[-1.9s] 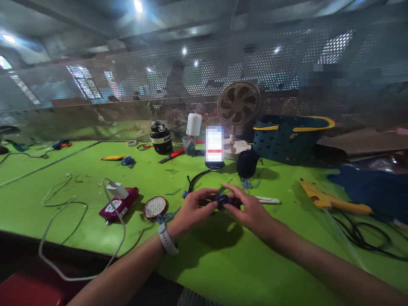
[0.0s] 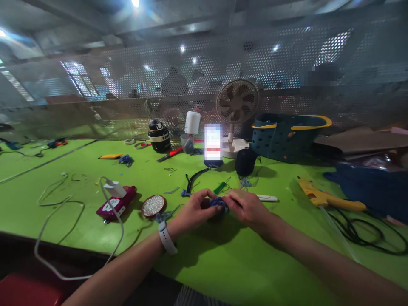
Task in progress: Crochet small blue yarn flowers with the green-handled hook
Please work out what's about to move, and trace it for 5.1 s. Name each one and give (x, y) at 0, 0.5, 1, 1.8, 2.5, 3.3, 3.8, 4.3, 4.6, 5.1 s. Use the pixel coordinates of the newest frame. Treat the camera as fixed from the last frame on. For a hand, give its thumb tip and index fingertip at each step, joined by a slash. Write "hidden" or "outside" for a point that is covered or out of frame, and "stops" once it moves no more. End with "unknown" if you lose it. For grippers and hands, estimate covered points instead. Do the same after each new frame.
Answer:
blue crocheted flower: (218, 205) (219, 204) (217, 205) (218, 199) (218, 206) (217, 203) (220, 196) (214, 188) (207, 178) (215, 172)
left hand: (224, 208)/(216, 203) (222, 201)/(218, 197) (224, 207)/(220, 201) (222, 203)/(220, 197) (225, 211)/(220, 208) (224, 208)/(217, 204) (220, 197)/(220, 195) (212, 187)/(212, 187) (209, 184)/(205, 176) (212, 171)/(213, 167)
right hand: (224, 197)/(231, 208) (226, 197)/(233, 209) (226, 206)/(228, 214) (225, 207)/(226, 212) (227, 210)/(229, 215) (227, 207)/(232, 213) (226, 198)/(230, 207) (222, 187)/(223, 191) (212, 176)/(217, 179) (220, 167)/(221, 171)

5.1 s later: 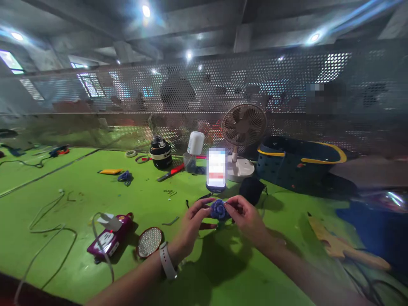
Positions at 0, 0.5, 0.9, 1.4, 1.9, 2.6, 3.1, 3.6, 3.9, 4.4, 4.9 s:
blue crocheted flower: (219, 209) (220, 205) (218, 206) (218, 207) (218, 206) (221, 207) (221, 209) (221, 208) (220, 211) (218, 212) (186, 200)
left hand: (216, 210)/(217, 202) (222, 210)/(220, 205) (219, 208)/(216, 205) (217, 208)/(215, 207) (218, 209)/(215, 207) (214, 204)/(219, 205) (222, 215)/(219, 207) (223, 216)/(221, 209) (216, 208)/(218, 205) (224, 216)/(220, 204) (187, 204)/(187, 198)
right hand: (225, 204)/(226, 206) (225, 206)/(225, 207) (254, 161)/(250, 159) (243, 170)/(242, 166) (250, 166)/(245, 159) (227, 204)/(226, 205) (227, 207)/(227, 209) (227, 206)/(228, 209) (225, 209)/(227, 213) (223, 212)/(225, 211) (226, 210)/(228, 213)

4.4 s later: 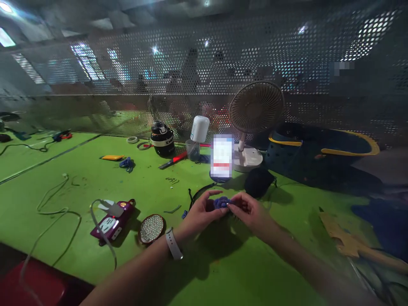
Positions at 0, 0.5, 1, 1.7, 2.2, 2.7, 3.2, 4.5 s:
blue crocheted flower: (221, 204) (187, 190) (169, 184) (173, 184) (175, 185) (174, 189) (209, 200) (203, 192)
left hand: (229, 210)/(224, 196) (189, 195)/(188, 188) (162, 174)/(162, 166) (187, 190)/(179, 175) (181, 189)/(174, 180) (183, 194)/(177, 186) (211, 199)/(211, 192) (205, 197)/(204, 190)
right hand: (227, 205)/(228, 203) (231, 204)/(232, 206) (229, 211)/(230, 213) (242, 227)/(255, 243) (238, 230)/(252, 244) (238, 232)/(250, 246) (239, 226)/(241, 234) (246, 210)/(246, 214)

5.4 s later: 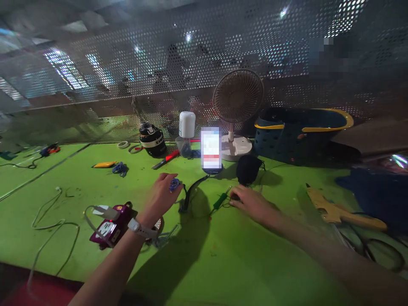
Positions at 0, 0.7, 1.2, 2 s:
left hand: (181, 183)/(178, 175) (219, 203)/(229, 191) (242, 209)/(244, 206) (242, 208)/(244, 212)
right hand: (230, 201)/(231, 201) (234, 190)/(239, 194) (242, 188)/(247, 192) (240, 194)/(248, 202)

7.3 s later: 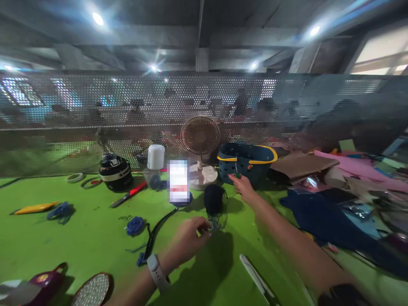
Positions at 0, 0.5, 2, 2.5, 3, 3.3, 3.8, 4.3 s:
green-handled crochet hook: (238, 175) (231, 213) (229, 228) (220, 241) (211, 256) (204, 268) (233, 229) (208, 266)
grey-blue yarn strand: (214, 224) (216, 229) (200, 247) (217, 235) (191, 286) (185, 288) (213, 272) (188, 262)
left hand: (209, 234)/(211, 233) (226, 241)/(222, 217) (176, 259)/(181, 251) (174, 260)/(174, 254) (182, 286)/(182, 272) (181, 288)/(182, 271) (192, 296)/(191, 286) (150, 224)/(146, 218)
right hand: (228, 174)/(227, 173) (222, 208)/(222, 220) (204, 236)/(209, 234) unknown

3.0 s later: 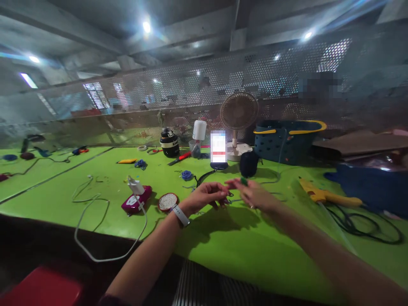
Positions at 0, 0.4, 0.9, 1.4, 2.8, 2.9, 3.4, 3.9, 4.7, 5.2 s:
blue crocheted flower: (187, 175) (187, 175) (187, 175) (187, 175) (228, 189) (227, 189) (220, 185) hidden hidden (221, 181)
green-handled crochet hook: (250, 182) (244, 187) (269, 172) (246, 192) (251, 186) (250, 185) (256, 178) (259, 176) (264, 174) (248, 186)
grey-blue yarn strand: (233, 200) (229, 199) (250, 195) (230, 190) (271, 188) (272, 188) (240, 191) (245, 191) (240, 188) (232, 182)
left hand: (228, 194)/(226, 194) (228, 195)/(225, 194) (236, 197)/(233, 200) (198, 173)/(194, 170) (234, 190)/(227, 187) (234, 192)/(227, 187) (224, 186)/(220, 182) (242, 186)/(240, 190) (229, 180)/(226, 184) (223, 173)/(220, 175)

